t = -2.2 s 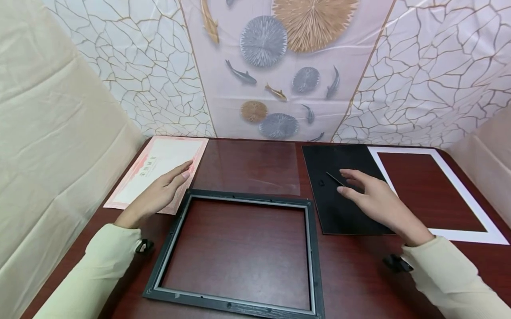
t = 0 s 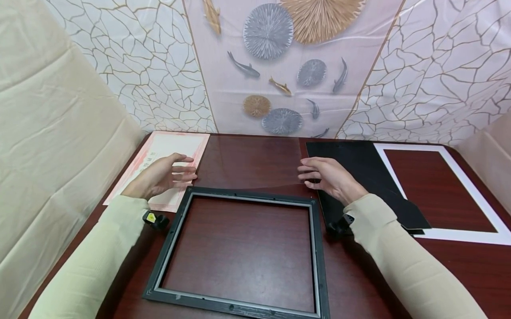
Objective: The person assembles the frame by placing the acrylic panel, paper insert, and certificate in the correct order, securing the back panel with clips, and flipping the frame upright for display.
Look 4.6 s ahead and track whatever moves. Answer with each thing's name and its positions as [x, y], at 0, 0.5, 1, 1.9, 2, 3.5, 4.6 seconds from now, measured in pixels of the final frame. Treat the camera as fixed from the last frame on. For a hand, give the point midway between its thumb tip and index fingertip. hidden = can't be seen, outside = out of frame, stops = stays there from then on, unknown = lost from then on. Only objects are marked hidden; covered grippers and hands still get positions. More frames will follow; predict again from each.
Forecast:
clear acrylic sheet: [252, 161] [252, 161] [254, 161] [256, 167] [256, 168] [245, 244] [242, 248]
left hand: [196, 158] [197, 159] [201, 157] [204, 166] [203, 167] [178, 230] [182, 238]
right hand: [307, 160] [308, 156] [311, 161] [319, 164] [320, 163] [324, 233] [318, 236]

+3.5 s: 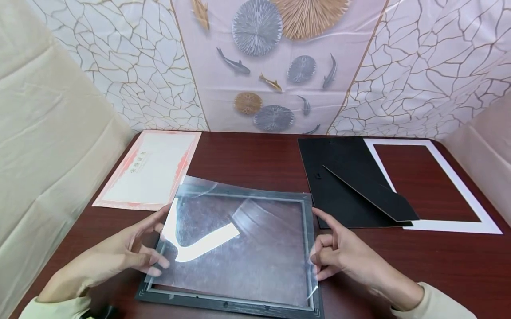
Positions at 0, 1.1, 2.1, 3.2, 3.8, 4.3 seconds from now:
left hand: [170, 229] [174, 238] [174, 236] [177, 237] [184, 255] [182, 259]
right hand: [316, 228] [310, 231] [308, 228] [306, 226] [306, 226] [314, 218]

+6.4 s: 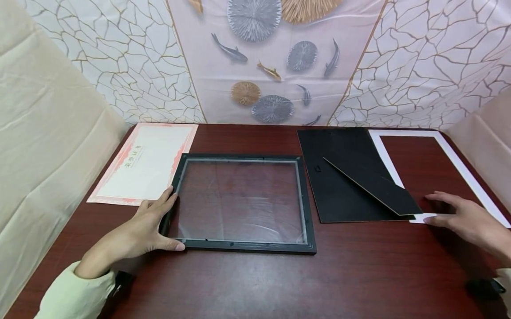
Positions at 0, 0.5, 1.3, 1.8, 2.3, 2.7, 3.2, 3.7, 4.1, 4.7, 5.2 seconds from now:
white paper mat border: [434, 176] [435, 176] [434, 175] [436, 175] [439, 174] [442, 174] [444, 173] [445, 175] [446, 175] [438, 168] [402, 167]
right hand: [428, 206] [416, 209] [422, 204] [418, 210] unknown

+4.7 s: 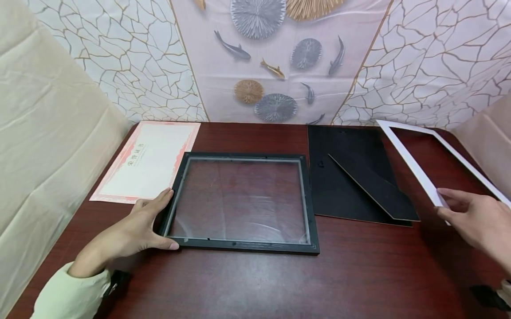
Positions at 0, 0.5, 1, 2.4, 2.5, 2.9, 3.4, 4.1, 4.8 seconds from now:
white paper mat border: [446, 168] [409, 168] [343, 164] [251, 187] [249, 187] [245, 188] stops
left hand: [184, 215] [184, 214] [187, 211] [190, 206] [190, 206] [191, 207] [190, 206] [191, 201] [191, 199]
right hand: [444, 198] [418, 205] [376, 213] [300, 224] [298, 223] [293, 224] [293, 225] [308, 212] [309, 213]

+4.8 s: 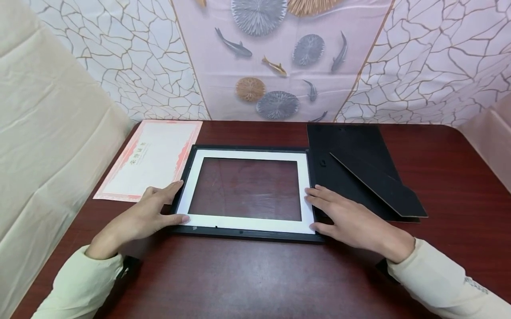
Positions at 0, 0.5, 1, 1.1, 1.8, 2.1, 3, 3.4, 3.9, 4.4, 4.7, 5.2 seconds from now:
pink-bordered certificate: [151, 159] [151, 159] [151, 159] [151, 159] [152, 161] [152, 160] [148, 160] [142, 155] [143, 145] [195, 152] [233, 165] [245, 183]
left hand: [192, 197] [165, 186] [140, 182] [137, 182] [134, 183] [133, 182] [124, 183] [113, 178] [102, 172] [140, 157] [167, 151] [189, 159]

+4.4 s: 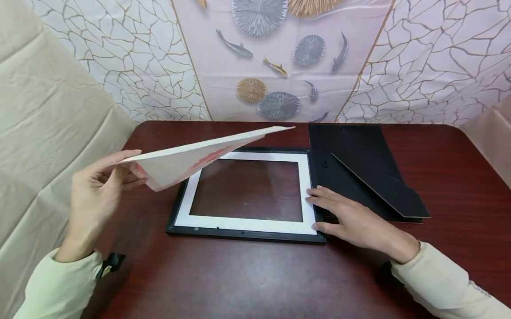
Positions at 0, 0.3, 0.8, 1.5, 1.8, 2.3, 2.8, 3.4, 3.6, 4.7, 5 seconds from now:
black picture frame: [249, 191] [249, 191] [249, 191] [249, 191] [249, 191] [249, 191] [249, 191] [243, 191] [243, 191] [240, 189] [237, 188]
pink-bordered certificate: [196, 153] [234, 165] [245, 183] [252, 178] [248, 187] [249, 189] [249, 189] [243, 189] [243, 188] [240, 186] [237, 185]
left hand: [142, 158] [168, 152] [190, 160] [192, 177] [192, 183] [197, 188] [196, 190] [198, 196] [198, 195] [193, 196] [184, 183]
right hand: [313, 213] [313, 213] [313, 204] [314, 205] [314, 208] [321, 209] [319, 213] [310, 218] [309, 218] [305, 198] [301, 213]

